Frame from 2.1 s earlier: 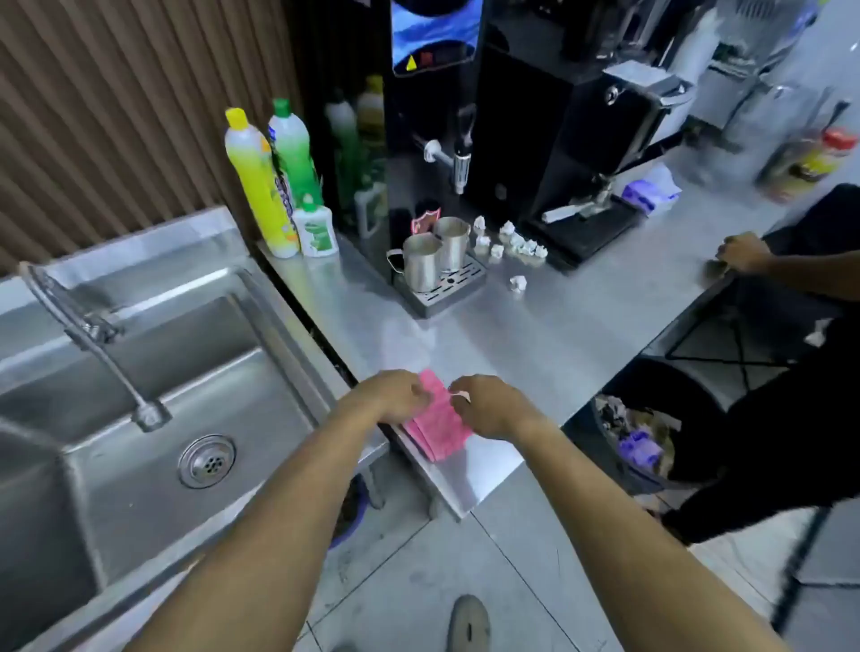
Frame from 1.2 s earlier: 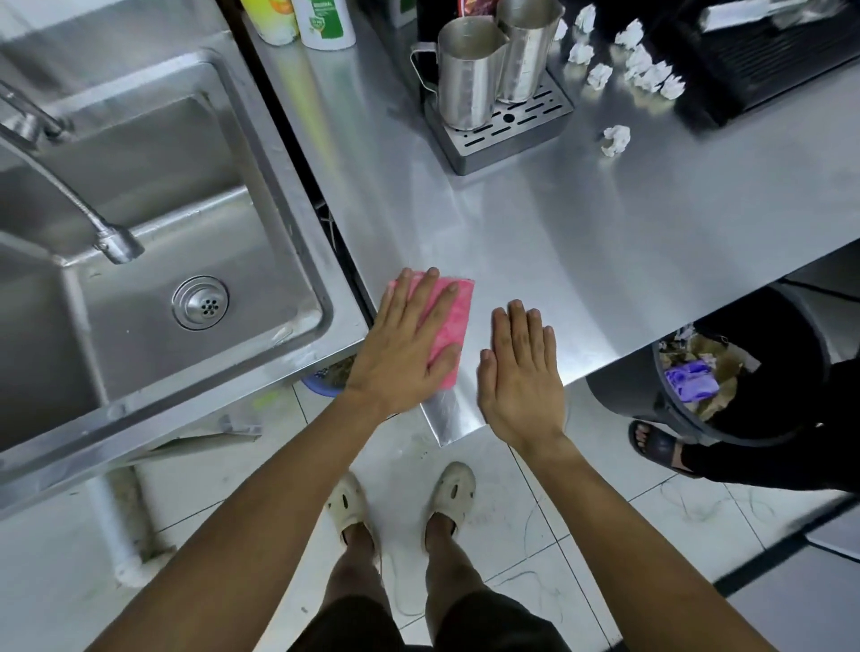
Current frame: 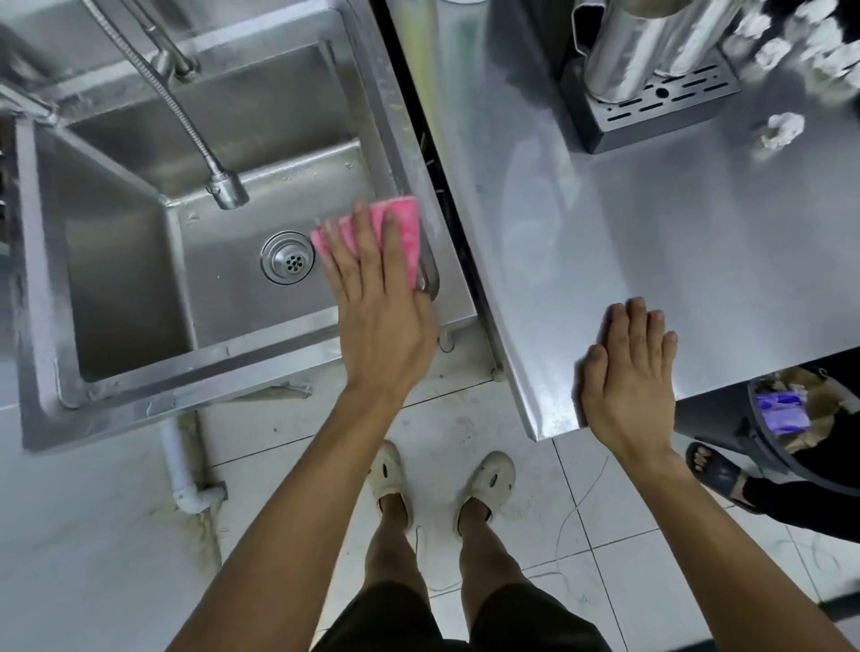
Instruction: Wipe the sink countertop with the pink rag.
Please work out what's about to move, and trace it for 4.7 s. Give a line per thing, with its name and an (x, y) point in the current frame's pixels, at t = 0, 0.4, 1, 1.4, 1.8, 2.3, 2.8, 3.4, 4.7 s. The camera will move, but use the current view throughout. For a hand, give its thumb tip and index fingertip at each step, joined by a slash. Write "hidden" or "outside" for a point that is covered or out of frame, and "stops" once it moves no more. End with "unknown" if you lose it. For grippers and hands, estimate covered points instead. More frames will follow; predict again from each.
pink rag: (370, 246) (385, 288) (334, 317) (337, 311) (194, 347) (123, 367) (84, 383) (64, 367) (34, 333)
left hand: (407, 287)/(380, 215) (408, 308)/(391, 268) (361, 355)/(351, 309) (364, 337)/(360, 299) (227, 351)/(227, 319) (148, 377)/(150, 340) (106, 395)/(110, 357) (58, 389)/(83, 347) (54, 360)/(59, 319)
right hand: (604, 349)/(628, 308) (424, 280)/(431, 240) (428, 286)/(431, 236) (425, 286)/(431, 236) (315, 327)/(322, 286) (297, 333)/(310, 300) (245, 355)/(262, 315) (216, 366)/(228, 329) (118, 388)/(141, 349)

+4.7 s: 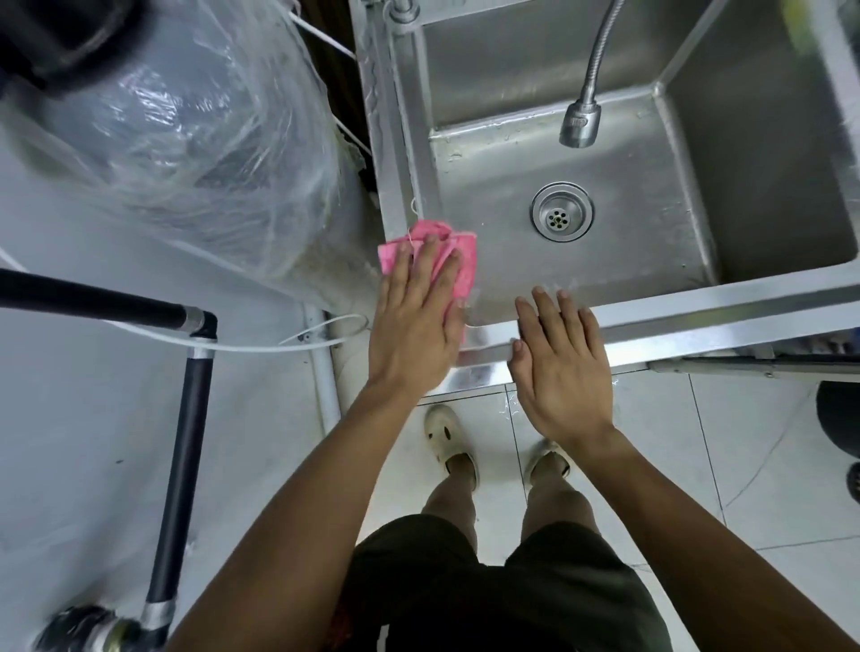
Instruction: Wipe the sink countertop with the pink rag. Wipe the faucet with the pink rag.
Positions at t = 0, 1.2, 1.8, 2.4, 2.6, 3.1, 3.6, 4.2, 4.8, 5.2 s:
pink rag: (429, 263) (414, 135) (397, 146) (388, 94) (390, 66) (394, 73) (392, 60) (399, 37) outside outside
left hand: (453, 296)/(450, 250) (427, 161)/(428, 119) (436, 262)/(420, 220) (426, 205)/(403, 168) (428, 207)/(403, 169) (426, 207)/(404, 166) (427, 209)/(403, 166) (415, 182)/(402, 150) (414, 96)/(390, 65) (416, 80)/(390, 58)
right hand: (524, 337)/(531, 297) (418, 310)/(434, 262) (405, 176)/(370, 158) (392, 110)/(352, 89) (384, 91)/(367, 57) (388, 98)/(364, 64) (386, 79)/(369, 40) (398, 53)/(389, 31) outside outside

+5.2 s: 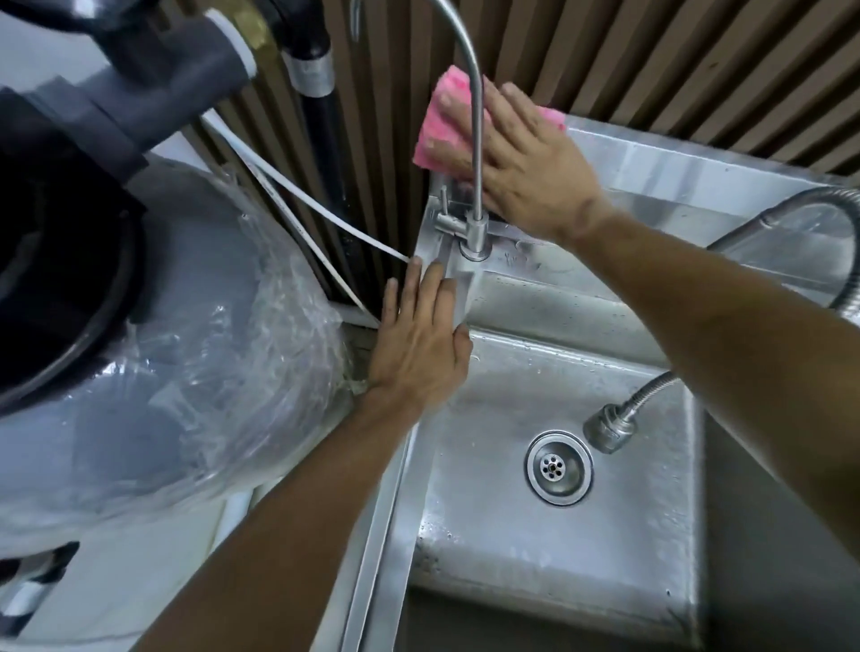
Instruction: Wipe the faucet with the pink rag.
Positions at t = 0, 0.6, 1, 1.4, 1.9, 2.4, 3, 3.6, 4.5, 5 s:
pink rag: (477, 128) (501, 180) (543, 147) (479, 172) (497, 186) (526, 180) (511, 191) (563, 270) (521, 254) (505, 251)
left hand: (458, 329)/(442, 286) (459, 315)/(448, 264) (461, 315)/(449, 266) (458, 313)/(447, 264) (458, 314)/(447, 266) (458, 313)/(447, 265) (461, 303)/(457, 255) (460, 302)/(455, 253) (454, 297)/(439, 248) (454, 297)/(438, 248)
right hand: (466, 177)/(440, 121) (520, 207)/(467, 190) (538, 192)/(531, 128) (496, 210)/(437, 189) (509, 221)/(453, 200) (495, 218)/(478, 169) (494, 228)/(452, 198) (529, 269)/(526, 230) (501, 231)/(498, 220) (503, 243)/(479, 218)

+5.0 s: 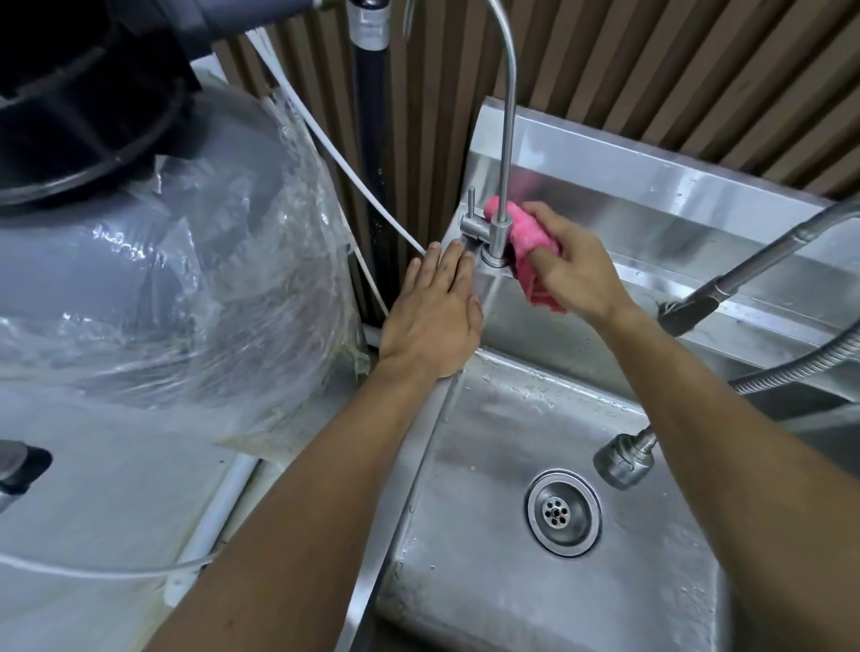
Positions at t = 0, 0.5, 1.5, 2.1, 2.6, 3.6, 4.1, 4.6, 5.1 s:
pink rag: (528, 250) (502, 220) (502, 211) (511, 223) (485, 215) (471, 241) (555, 243) (577, 256) (588, 268)
left hand: (472, 291)/(463, 244) (473, 290)/(465, 245) (476, 290)/(468, 246) (476, 293)/(468, 249) (476, 295)/(469, 255) (442, 312)/(435, 268) (481, 282)/(470, 240) (472, 282)/(475, 243) (481, 283)/(474, 244)
right hand: (527, 242)/(506, 215) (520, 232)/(497, 221) (515, 254)/(514, 201) (533, 240)/(514, 212) (516, 224)/(491, 203) (500, 287)/(465, 235) (522, 274)/(523, 237) (554, 277)/(570, 241) (556, 266)/(577, 242)

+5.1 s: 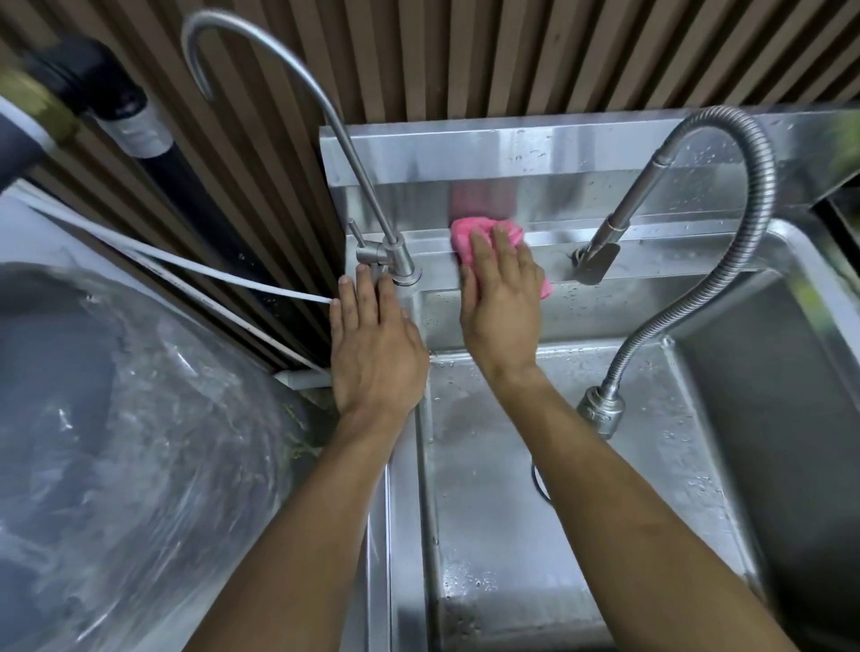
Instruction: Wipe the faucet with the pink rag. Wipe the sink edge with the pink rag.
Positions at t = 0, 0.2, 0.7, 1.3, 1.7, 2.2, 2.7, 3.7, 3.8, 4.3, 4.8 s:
pink rag: (493, 251) (505, 248) (547, 134) (578, 156) (601, 142) (618, 139) (580, 172) (508, 263) (486, 269) (543, 257) (818, 314)
left hand: (400, 313)/(377, 273) (402, 312)/(379, 272) (399, 314)/(380, 279) (402, 313)/(401, 278) (496, 140)/(517, 92) (509, 174)/(519, 101) (494, 169)/(518, 106) (481, 168)/(518, 106) (484, 165)/(520, 106) (498, 174)/(518, 107) (531, 174)/(551, 101)
right hand: (463, 263)/(472, 231) (486, 257)/(487, 227) (513, 170)/(532, 119) (548, 167)/(594, 142) (570, 160)/(616, 126) (597, 149)/(639, 126) (571, 178)/(620, 163) (475, 268)/(481, 239) (445, 283)/(435, 265) (528, 266)/(532, 245) (838, 271)/(813, 259)

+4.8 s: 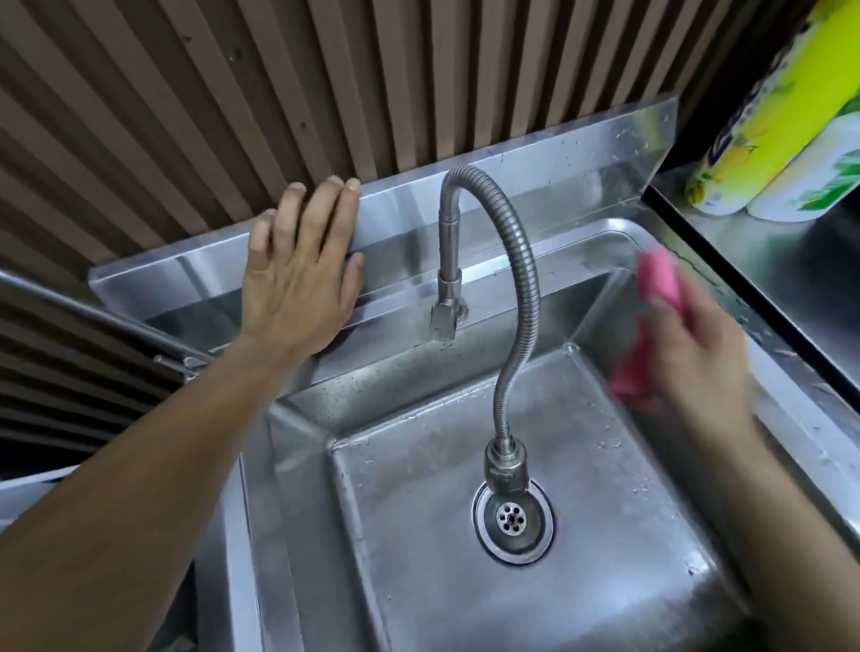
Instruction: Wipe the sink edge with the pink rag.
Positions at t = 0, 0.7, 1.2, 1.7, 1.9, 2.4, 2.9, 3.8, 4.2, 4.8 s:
pink rag: (652, 323) (492, 167) (530, 162) (629, 133) (562, 148) (531, 166) (538, 201) (545, 252) (524, 263) (520, 269)
left hand: (348, 251)/(335, 181) (415, 208)/(422, 150) (427, 218)/(463, 153) (429, 216)/(461, 158) (429, 215)/(460, 157) (432, 216)/(462, 157) (433, 213)/(463, 153) (433, 218)/(465, 159) (432, 227)/(467, 167) (395, 262)/(439, 195)
right hand: (651, 278)/(631, 269) (478, 194)/(472, 158) (517, 184)/(521, 133) (631, 134)/(663, 96) (541, 170)/(570, 124) (516, 184)/(557, 145) (548, 181)/(545, 180) (519, 263)/(519, 236) (470, 290)/(480, 238) (477, 288)/(467, 255)

